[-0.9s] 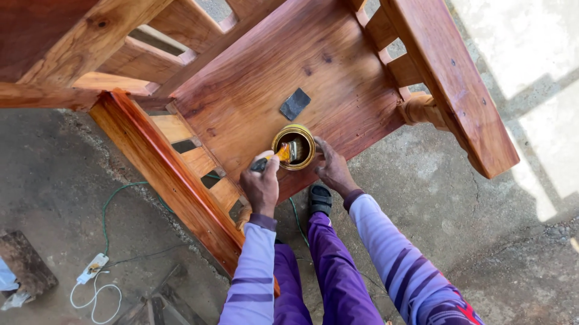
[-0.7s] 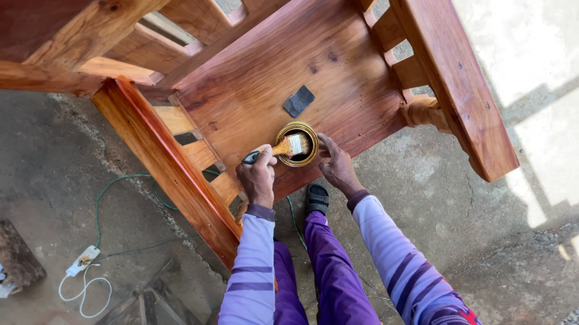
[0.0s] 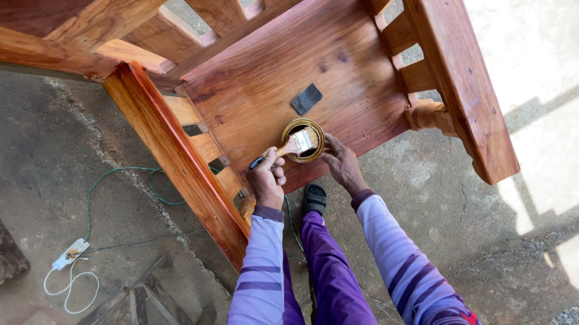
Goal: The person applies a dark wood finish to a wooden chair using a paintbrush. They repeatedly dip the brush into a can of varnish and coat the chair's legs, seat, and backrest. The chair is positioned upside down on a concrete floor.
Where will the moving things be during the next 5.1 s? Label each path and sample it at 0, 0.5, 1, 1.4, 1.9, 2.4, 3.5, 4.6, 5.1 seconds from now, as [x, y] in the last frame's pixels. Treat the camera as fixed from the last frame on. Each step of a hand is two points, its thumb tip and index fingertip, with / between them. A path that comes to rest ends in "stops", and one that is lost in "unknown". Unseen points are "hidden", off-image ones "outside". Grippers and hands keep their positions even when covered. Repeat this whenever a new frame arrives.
paintbrush with yellow and black handle: [285, 150] [284, 152] [297, 157] [300, 156] [295, 169] [162, 242] [135, 168] [123, 132] [125, 124]
left hand: [269, 151]/[274, 149] [262, 158]/[268, 155] [303, 171]/[299, 156] [309, 175]/[304, 158] [301, 193]/[287, 177] [137, 255]/[151, 242] [130, 174]/[141, 166] [117, 138]/[124, 127] [119, 133]/[125, 125]
right hand: [324, 156]/[324, 133] [326, 143]/[325, 134] [325, 144]/[326, 134] [324, 144]/[328, 132] [337, 159]/[342, 153] [319, 280]/[324, 277] unknown

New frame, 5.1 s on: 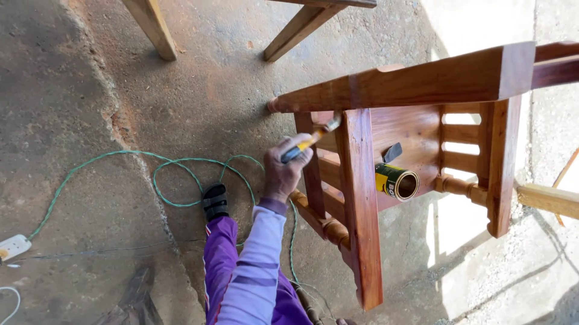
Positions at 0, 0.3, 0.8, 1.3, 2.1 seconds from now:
paintbrush with yellow and black handle: [313, 139] [324, 164] [329, 187] [338, 258] [327, 245]
left hand: [304, 147]/[303, 137] [321, 172]/[323, 161] [328, 196]/[328, 180] [333, 262]/[335, 246] [324, 257]/[321, 242]

